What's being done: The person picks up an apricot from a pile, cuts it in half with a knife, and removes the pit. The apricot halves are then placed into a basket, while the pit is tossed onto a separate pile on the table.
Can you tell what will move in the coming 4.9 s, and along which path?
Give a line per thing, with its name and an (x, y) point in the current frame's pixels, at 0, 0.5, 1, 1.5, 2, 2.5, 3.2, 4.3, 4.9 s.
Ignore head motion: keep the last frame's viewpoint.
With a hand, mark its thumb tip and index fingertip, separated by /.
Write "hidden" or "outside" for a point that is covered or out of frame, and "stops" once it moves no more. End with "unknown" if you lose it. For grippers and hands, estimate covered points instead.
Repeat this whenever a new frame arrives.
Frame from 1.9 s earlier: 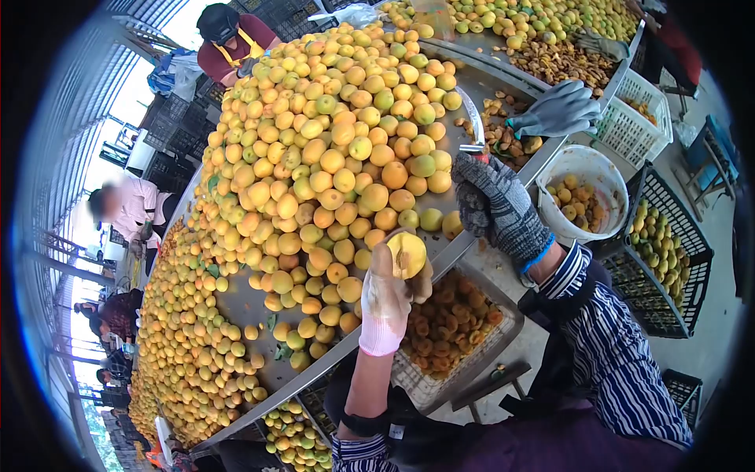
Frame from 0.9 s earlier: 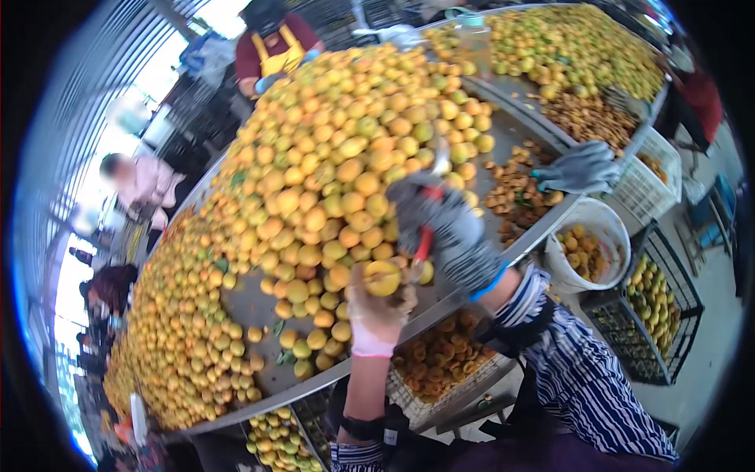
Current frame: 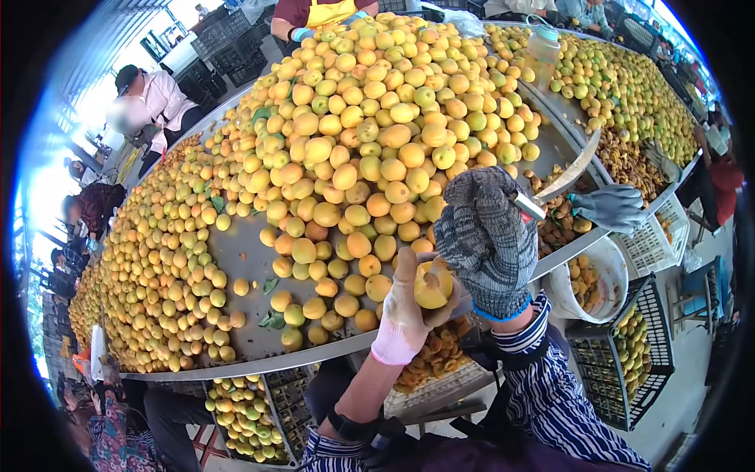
curved knife with red handle: (531, 205) (490, 249) (503, 186) (542, 198) (504, 198) (527, 203) (556, 234) (529, 212) (582, 210)
yellow apricot half: (432, 284) (430, 295) (445, 293) (458, 285) (447, 300) (456, 293) (448, 304) (459, 313) (468, 280)
left hand: (398, 260)/(428, 257) (448, 294)/(420, 248) (441, 282)/(434, 263) (474, 289)/(457, 260) (444, 279)/(453, 280) (439, 259)/(470, 274) (440, 276)/(459, 277) (468, 315)/(468, 276) (454, 263)/(471, 256)
right hand: (487, 188)/(458, 184) (412, 257)/(414, 214) (483, 175)/(471, 195) (510, 180)/(510, 204) (481, 204)/(472, 209) (500, 197)/(487, 201) (516, 237)/(498, 204) (507, 212)/(495, 220) (557, 192)/(544, 203)

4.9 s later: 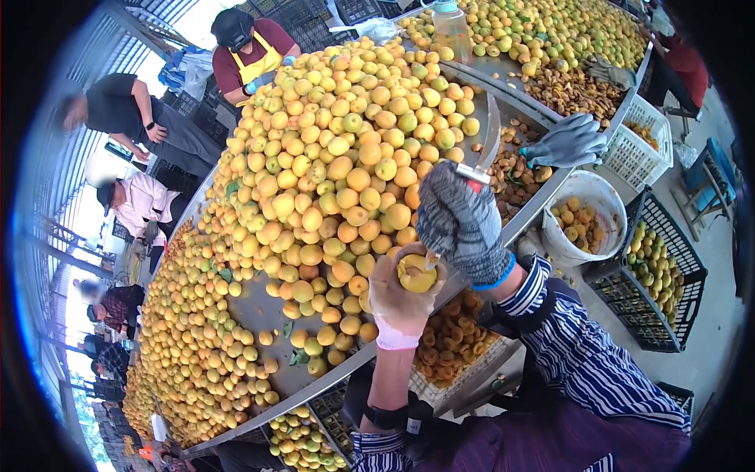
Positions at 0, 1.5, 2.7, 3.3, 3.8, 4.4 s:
curved knife with red handle: (475, 176) (422, 214) (450, 195) (559, 172) (662, 170) (663, 158)
yellow apricot half: (416, 273) (415, 283) (421, 278) (480, 278) (584, 219) hidden
left hand: (397, 264)/(413, 251) (385, 266)/(402, 252) (419, 264)/(415, 260) (465, 249)/(491, 253) (582, 208)/(582, 209) (562, 162)/(540, 175)
right hand: (439, 173)/(436, 187) (390, 229)/(389, 216) (428, 191)/(428, 209) (578, 123)/(573, 135) (669, 145)/(662, 147) (658, 144)/(653, 143)

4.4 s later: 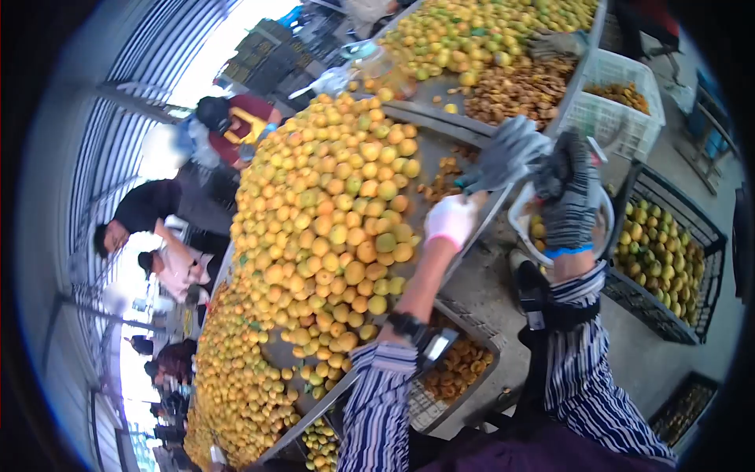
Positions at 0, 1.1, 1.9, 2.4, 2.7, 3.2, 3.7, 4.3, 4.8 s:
curved knife with red handle: (585, 153) (480, 212) (339, 281) (332, 299) (338, 303) (335, 302) (323, 334) (329, 335) (338, 332)
orange apricot: hidden hidden (275, 301) (300, 318) (325, 319) (333, 332) (294, 327) (297, 328) (309, 323)
left hand: (480, 192)/(467, 208) (439, 356)/(445, 359) (296, 302)/(277, 294) (298, 327)/(297, 304) (332, 331)/(318, 312) (324, 338)/(337, 320) (291, 338)/(290, 318) (296, 337)/(293, 319) (299, 329)/(308, 316)
right hand: (574, 137)/(565, 140) (483, 160)/(480, 172) (334, 291)/(339, 293) (328, 314)/(330, 316) (331, 317)/(339, 319) (330, 318)/(331, 306) (322, 347)/(332, 339) (327, 348)/(338, 338) (338, 344)/(345, 337)

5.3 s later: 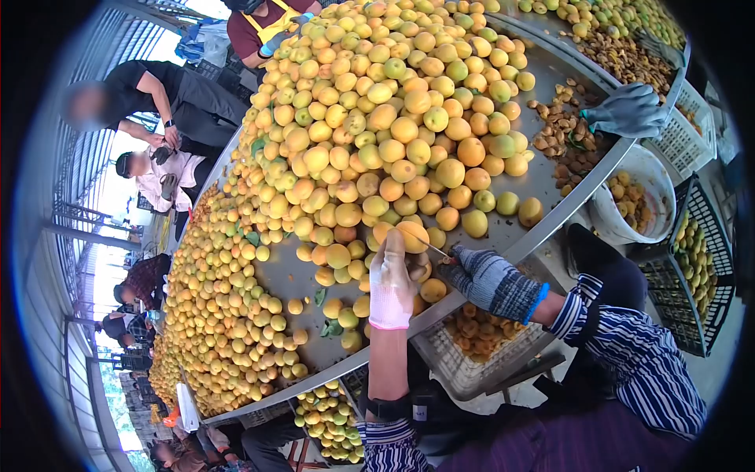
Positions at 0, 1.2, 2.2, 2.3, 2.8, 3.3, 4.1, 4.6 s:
curved knife with red handle: (446, 256) (472, 236) (491, 229) (486, 235) (480, 246) (475, 251) (480, 235) (472, 233)
orange apricot: (410, 237) (450, 218) (458, 204) (454, 213) (435, 225) (445, 228) (459, 214) (454, 215)
left hand: (393, 231)/(413, 235) (441, 210)/(452, 223) (418, 203)/(459, 200) (422, 209)/(458, 211) (436, 235)/(434, 212) (434, 233)/(445, 226) (456, 211)/(445, 208) (452, 221)/(433, 207)
right hand: (444, 270)/(453, 265) (474, 252)/(481, 241) (493, 246)/(491, 232) (490, 254)/(488, 237) (484, 269)/(477, 244) (481, 272)/(477, 249) (487, 252)/(479, 193) (469, 245)/(465, 201)

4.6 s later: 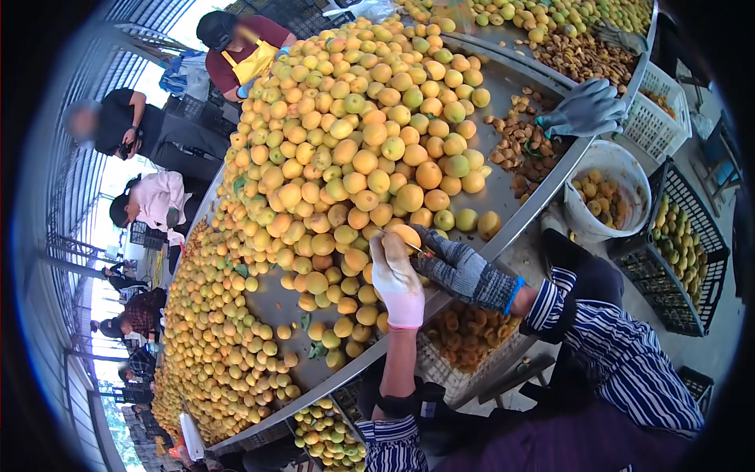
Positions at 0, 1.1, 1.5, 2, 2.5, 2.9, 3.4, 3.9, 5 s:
curved knife with red handle: (422, 253) (425, 215) (437, 133) (454, 153) (412, 202) (434, 152) (431, 214) (463, 211) (588, 94)
orange apricot: (403, 238) (371, 249) (405, 253) (435, 263) (430, 277) (445, 263) (404, 235) (417, 260) (476, 332)
left hand: (400, 244)/(386, 232) (340, 244)/(370, 228) (393, 248)/(406, 236) (391, 243)/(433, 238) (410, 250)/(418, 238) (424, 241)/(432, 236) (402, 238)/(412, 224) (424, 261)/(430, 250) (483, 326)/(470, 317)
right hand: (419, 264)/(415, 224) (411, 224)/(413, 232) (410, 156)/(390, 144) (402, 152)/(382, 160) (376, 227)/(362, 205) (416, 152)/(406, 172) (417, 249)/(427, 224) (469, 254)/(454, 242) (561, 94)/(555, 87)

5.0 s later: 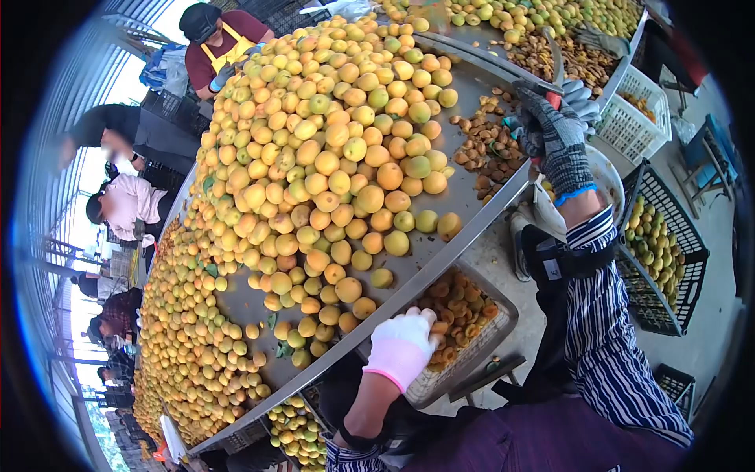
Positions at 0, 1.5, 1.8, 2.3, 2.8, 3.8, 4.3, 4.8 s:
curved knife with red handle: (554, 94) (350, 261) (338, 283) (342, 289) (348, 291) (360, 278) (363, 276) (370, 261)
orange apricot: hidden (296, 274) (291, 292) (295, 290) (301, 285) (329, 267) (333, 266) (352, 255)
left hand: (441, 328)/(428, 319) (279, 278)/(300, 262) (261, 287)/(296, 276) (273, 284)/(300, 278) (286, 281)/(303, 272) (305, 262)/(336, 266) (311, 261)/(344, 270) (349, 255)/(349, 255)
right hand: (525, 95)/(519, 88) (355, 276)/(351, 265) (345, 296)/(344, 286) (350, 305)/(351, 295) (350, 307)/(362, 298) (358, 292)/(370, 284) (366, 290)/(378, 281) (372, 275)/(366, 244)

